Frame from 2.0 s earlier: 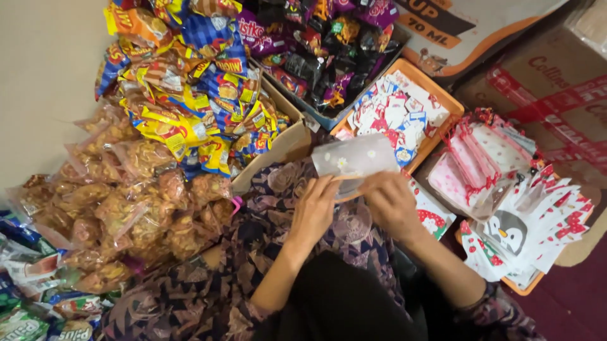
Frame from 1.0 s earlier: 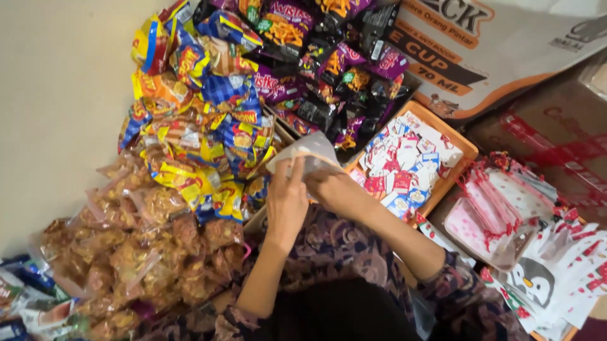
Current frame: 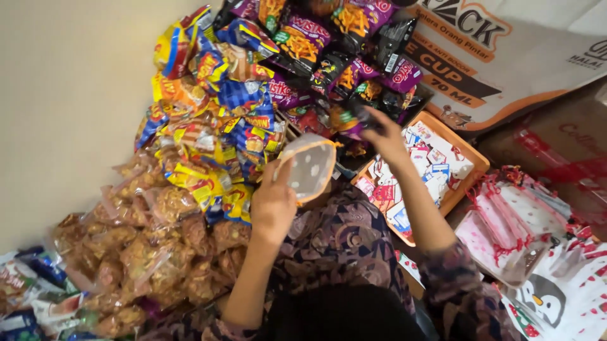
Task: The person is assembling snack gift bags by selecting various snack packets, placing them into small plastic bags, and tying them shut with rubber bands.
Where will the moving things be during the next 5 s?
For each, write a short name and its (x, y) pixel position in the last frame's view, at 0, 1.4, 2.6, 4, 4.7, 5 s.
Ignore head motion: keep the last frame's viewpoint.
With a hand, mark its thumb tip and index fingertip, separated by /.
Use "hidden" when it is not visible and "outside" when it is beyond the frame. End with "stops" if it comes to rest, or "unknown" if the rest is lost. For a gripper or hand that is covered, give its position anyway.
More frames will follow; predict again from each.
translucent daisy-print drawstring bag: (308, 168) (271, 260) (282, 254) (301, 249) (255, 266) (231, 258)
black and purple snack packet: (355, 120) (339, 240) (351, 257) (317, 259) (247, 265) (222, 259)
left hand: (285, 191)/(292, 158) (319, 279)/(331, 242) (333, 288)/(344, 240) (318, 297)/(326, 283) (235, 292)/(232, 254) (213, 287)/(203, 247)
right hand: (361, 137)/(364, 109) (344, 259)/(336, 251) (338, 288)/(336, 278) (310, 263)/(305, 251) (279, 242)/(275, 240) (274, 219)/(280, 210)

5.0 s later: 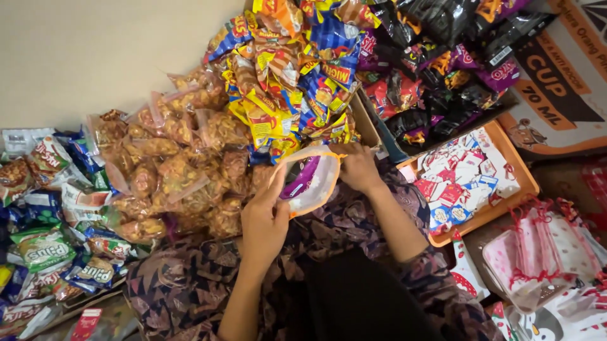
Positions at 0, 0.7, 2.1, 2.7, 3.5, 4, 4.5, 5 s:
translucent daisy-print drawstring bag: (308, 180) (310, 172) (279, 229) (172, 284) (124, 275) (148, 272) (146, 278) (133, 287)
black and purple snack packet: (300, 178) (302, 168) (279, 227) (171, 288) (127, 281) hidden hidden hidden
green, white and brown snack packet: hidden hidden hidden hidden (8, 328) (153, 270) (150, 282) (135, 283)
left hand: (283, 201)/(285, 160) (286, 193)/(293, 149) (272, 246)/(282, 203) (106, 278)/(89, 262) outside (145, 294)/(126, 287) (119, 293)/(107, 285) (112, 300)/(103, 300)
right hand: (329, 165)/(335, 159) (398, 139)/(402, 128) (295, 223)/(286, 216) (183, 254)/(167, 247) (132, 240)/(125, 238) (159, 263)/(156, 251) (156, 272)/(166, 261) (145, 260)/(140, 266)

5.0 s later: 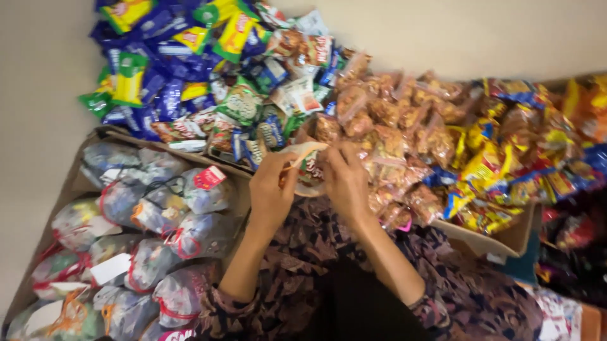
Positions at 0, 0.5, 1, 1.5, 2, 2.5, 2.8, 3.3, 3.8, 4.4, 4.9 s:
translucent daisy-print drawstring bag: (306, 169) (229, 134) (215, 120) (235, 137) (343, 203) (399, 260) (386, 255) (398, 261) (404, 267) (394, 256) (393, 256)
green, white and brown snack packet: (310, 168) (233, 133) (219, 122) (245, 127) (343, 190) hidden hidden hidden hidden hidden hidden
white and orange snack packet: (187, 145) (168, 122) (157, 118) (236, 138) (355, 210) (400, 264) (385, 258) (399, 261) (406, 267) (401, 261) (396, 255)
left hand: (296, 163)/(297, 157) (165, 129)/(163, 118) (162, 128)/(153, 123) (223, 144)/(214, 136) (320, 203)/(329, 196) (374, 259)/(398, 246) (375, 257)/(398, 246) (402, 257)/(398, 246) (400, 259)/(412, 235) (390, 257)/(395, 240) (351, 237)/(357, 217)
right hand: (321, 159)/(317, 160) (256, 125)/(244, 112) (235, 113)/(228, 92) (262, 154)/(252, 116) (360, 218)/(368, 199) (410, 274)/(413, 264) (392, 258)/(396, 256) (409, 274)/(422, 255) (415, 286)/(427, 259) (388, 269)/(384, 266) (442, 280)/(439, 264)

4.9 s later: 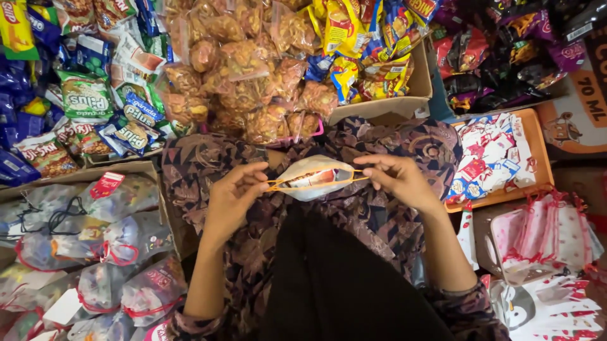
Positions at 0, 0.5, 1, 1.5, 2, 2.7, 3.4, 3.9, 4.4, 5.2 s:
translucent daisy-print drawstring bag: (314, 179) (321, 183) (320, 183) (315, 171) (332, 176) (400, 248) (425, 246) (424, 246) (413, 237) (408, 245)
small blue and white gift tag: hidden hidden hidden hidden hidden hidden (547, 186) (557, 191) (455, 175) hidden
left hand: (266, 186)/(262, 164) (262, 193)/(261, 179) (276, 181)/(279, 181) (224, 181)/(226, 183) (355, 190)/(349, 152) (413, 206)/(418, 211) (438, 210)/(442, 214) (442, 210)/(447, 210) (430, 205)/(439, 198) (428, 222)/(426, 213)
right hand: (369, 173)/(359, 160) (387, 169)/(382, 155) (387, 171)/(381, 157) (424, 162)/(425, 151) (354, 176)/(344, 176) (528, 154)/(530, 146) (527, 189)/(528, 188) (548, 197)/(560, 182) (468, 194)/(466, 176) (429, 218)/(432, 198)

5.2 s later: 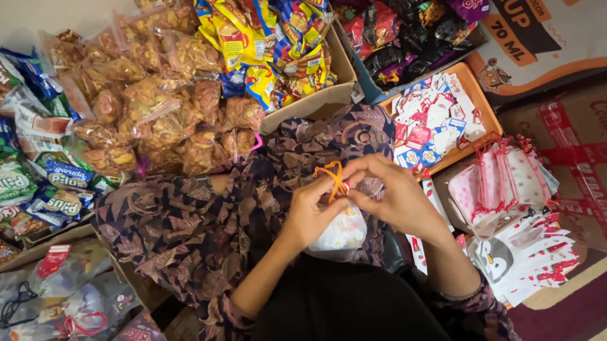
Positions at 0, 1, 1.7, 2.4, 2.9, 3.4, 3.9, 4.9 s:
translucent daisy-print drawstring bag: (338, 230) (338, 230) (339, 239) (344, 239) (345, 238) (353, 237) (352, 226) (332, 213)
small blue and white gift tag: hidden (358, 158) hidden hidden (351, 189) hidden hidden hidden
left hand: (353, 202)/(348, 193) (334, 204)/(340, 189) (338, 227)/(338, 219) (344, 212)/(344, 196) (337, 222)/(340, 215) (365, 212)/(374, 204) (351, 197)/(362, 206) (338, 183)/(343, 194)
right hand: (350, 197)/(345, 179) (409, 165)/(416, 145) (368, 179)/(359, 159) (360, 200)/(345, 181) (395, 135)/(411, 110) (371, 140)/(374, 127) (369, 172)/(365, 179) (348, 193)/(334, 168)

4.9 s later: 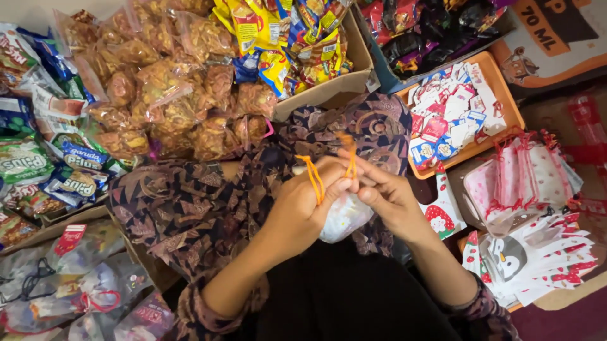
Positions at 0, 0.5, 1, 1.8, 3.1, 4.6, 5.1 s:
translucent daisy-print drawstring bag: (341, 210) (281, 184) (271, 185) (267, 184) (288, 178) (290, 167) (376, 251)
small blue and white gift tag: hidden (303, 169) (286, 174) hidden hidden hidden (365, 186)
left hand: (348, 179)/(353, 191) (318, 192)/(320, 187) (308, 185)/(312, 182) (304, 182)/(311, 183) (275, 193)/(275, 202) (288, 153)/(298, 148) (368, 233)/(373, 223)
right hand: (359, 190)/(345, 164) (344, 205)/(331, 202) (314, 164)/(307, 160) (301, 178)/(290, 171) (314, 160)/(311, 158) (303, 162)/(294, 158) (380, 207)/(381, 203)

